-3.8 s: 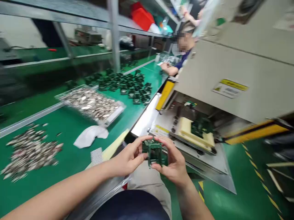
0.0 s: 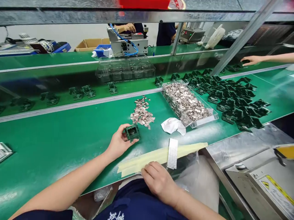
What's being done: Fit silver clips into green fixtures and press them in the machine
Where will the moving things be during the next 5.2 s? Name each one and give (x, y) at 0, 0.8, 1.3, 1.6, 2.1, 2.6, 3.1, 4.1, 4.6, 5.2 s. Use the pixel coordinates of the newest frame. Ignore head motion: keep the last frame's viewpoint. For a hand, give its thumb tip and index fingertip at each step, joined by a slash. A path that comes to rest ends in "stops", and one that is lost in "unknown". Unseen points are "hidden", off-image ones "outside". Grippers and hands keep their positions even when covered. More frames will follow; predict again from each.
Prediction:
green plastic fixture: (132, 133) (170, 142) (175, 150) (175, 151) (176, 152) (176, 154) (176, 155) (183, 145) (187, 145) (188, 144)
left hand: (138, 139)/(131, 128) (172, 149)/(167, 137) (173, 156)/(173, 142) (170, 155)/(171, 144) (172, 156)/(173, 146) (173, 156)/(173, 147) (175, 157)/(174, 148) (186, 152)/(181, 140) (184, 149)/(187, 140) (188, 147)/(187, 138)
right hand: (145, 175)/(141, 173) (182, 157)/(179, 156) (177, 155)/(175, 152) (177, 156)/(176, 154) (178, 156)/(177, 157) (178, 156)/(177, 157) (177, 156)/(179, 160) (188, 163)/(183, 166) (166, 166)/(161, 173) (178, 170)/(176, 172)

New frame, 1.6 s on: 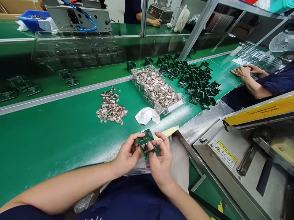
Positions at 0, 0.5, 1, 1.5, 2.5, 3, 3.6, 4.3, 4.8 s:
green plastic fixture: (147, 144) (148, 145) (148, 147) (148, 148) (156, 135) (160, 132) (161, 132) (166, 138) (182, 154)
left hand: (144, 148)/(144, 136) (145, 149)/(146, 138) (146, 149)/(145, 139) (148, 149)/(147, 140) (158, 141)/(154, 130) (158, 137)/(160, 127) (161, 135)/(160, 125) (163, 142)/(165, 132) (178, 154)/(182, 145)
right hand: (150, 147)/(149, 145) (151, 147)/(150, 148) (151, 147)/(151, 148) (150, 148)/(152, 150) (162, 150)/(158, 154) (142, 159)/(138, 166) (155, 156)/(154, 159) (167, 138)/(165, 143) (183, 165)/(193, 145)

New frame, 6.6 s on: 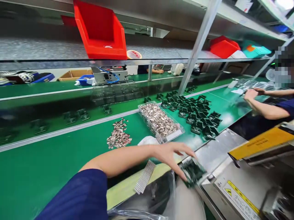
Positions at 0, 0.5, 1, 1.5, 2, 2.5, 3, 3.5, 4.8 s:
green plastic fixture: (192, 171) (129, 102) (133, 103) stops
green plastic fixture: (107, 109) (107, 109) (104, 107) (86, 162) (95, 156) (136, 155) (144, 168) (144, 170) (150, 184)
left hand: (184, 181)/(198, 162) (133, 102)/(128, 99) (111, 109)/(106, 103) (93, 171)/(77, 146) (98, 168)/(93, 152) (138, 165)/(136, 148) (142, 173)/(143, 158) (142, 170)/(143, 160) (151, 184)/(150, 172)

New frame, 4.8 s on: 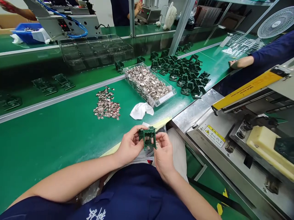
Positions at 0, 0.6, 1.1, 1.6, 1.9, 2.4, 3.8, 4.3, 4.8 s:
green plastic fixture: (285, 149) (285, 149) (285, 149) (285, 149) (285, 149) (285, 149) (191, 143) (121, 54) (91, 68)
green plastic fixture: (148, 138) (149, 128) (150, 122) (151, 125) (154, 127) (213, 157) outside hidden hidden

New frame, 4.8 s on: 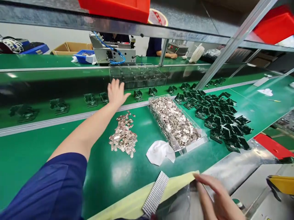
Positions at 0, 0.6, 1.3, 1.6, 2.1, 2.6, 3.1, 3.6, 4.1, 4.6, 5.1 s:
green plastic fixture: (122, 97) (97, 100) stops
green plastic fixture: (105, 98) (91, 141) (89, 194) (124, 186) (146, 197) (147, 205) (146, 210) outside (175, 190) (178, 191) (181, 203)
left hand: (130, 95)/(123, 84) (104, 138)/(102, 131) (98, 187)/(99, 158) (135, 189)/(134, 169) (147, 199)/(145, 171) (145, 211)/(149, 181) (145, 207)/(147, 187) (149, 215)/(149, 194) (175, 189)/(168, 171) (178, 192)/(172, 170) (176, 197)/(175, 177)
right hand: (198, 189)/(196, 177) (130, 134)/(130, 133) (144, 198)/(143, 197) (160, 215)/(158, 218) (156, 212)/(154, 214) (153, 206)/(151, 207) (152, 204)/(151, 206) (150, 216)/outside (160, 215)/(155, 217) (154, 214)/outside (191, 216)/(185, 209)

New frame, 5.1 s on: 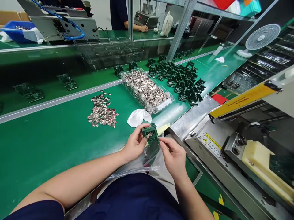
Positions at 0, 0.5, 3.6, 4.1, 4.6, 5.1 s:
green plastic fixture: hidden hidden hidden (72, 81) (54, 146) (54, 146)
left hand: (150, 136)/(149, 126) (150, 140)/(150, 130) (104, 73)/(91, 60) (75, 81)/(68, 77) (62, 155)/(35, 136) (76, 150)/(58, 124)
right hand: (160, 143)/(156, 141) (153, 136)/(156, 140) (146, 120)/(141, 116) (121, 114)/(121, 117) (114, 150)/(110, 148) (113, 174)/(107, 169)

